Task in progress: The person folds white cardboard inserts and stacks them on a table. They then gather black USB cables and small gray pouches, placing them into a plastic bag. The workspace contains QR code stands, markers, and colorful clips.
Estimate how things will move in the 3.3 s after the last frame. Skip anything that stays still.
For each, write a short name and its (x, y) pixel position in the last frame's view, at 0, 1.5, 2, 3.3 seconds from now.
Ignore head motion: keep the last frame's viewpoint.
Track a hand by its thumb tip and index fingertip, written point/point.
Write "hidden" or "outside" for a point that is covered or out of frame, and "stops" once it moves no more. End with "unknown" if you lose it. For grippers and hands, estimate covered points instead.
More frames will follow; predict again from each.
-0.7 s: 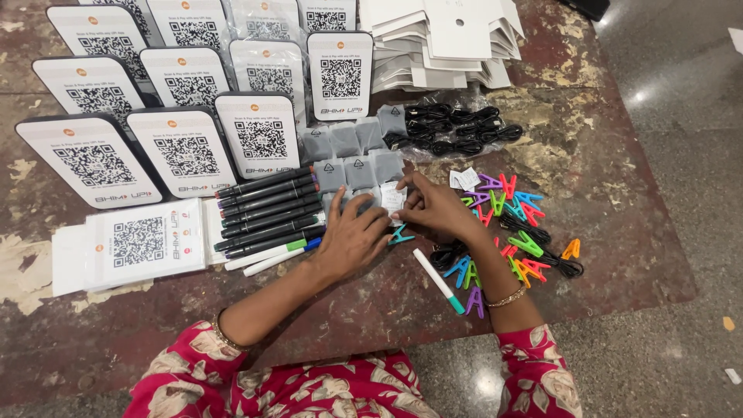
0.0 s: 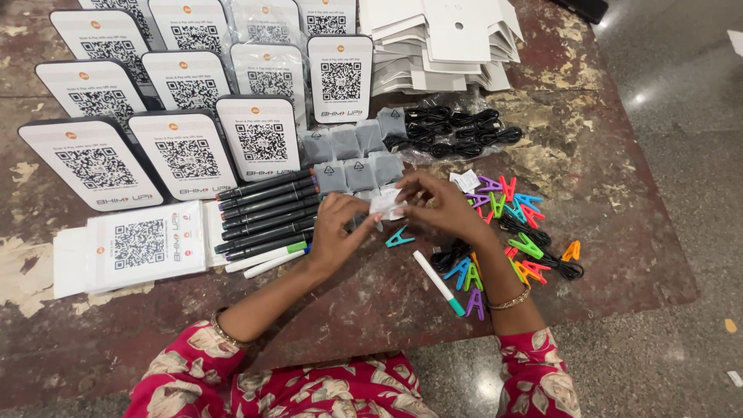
right hand: (402, 208)/(402, 189) (394, 219)/(401, 200) (400, 217)/(396, 197) (402, 230)/(388, 210)

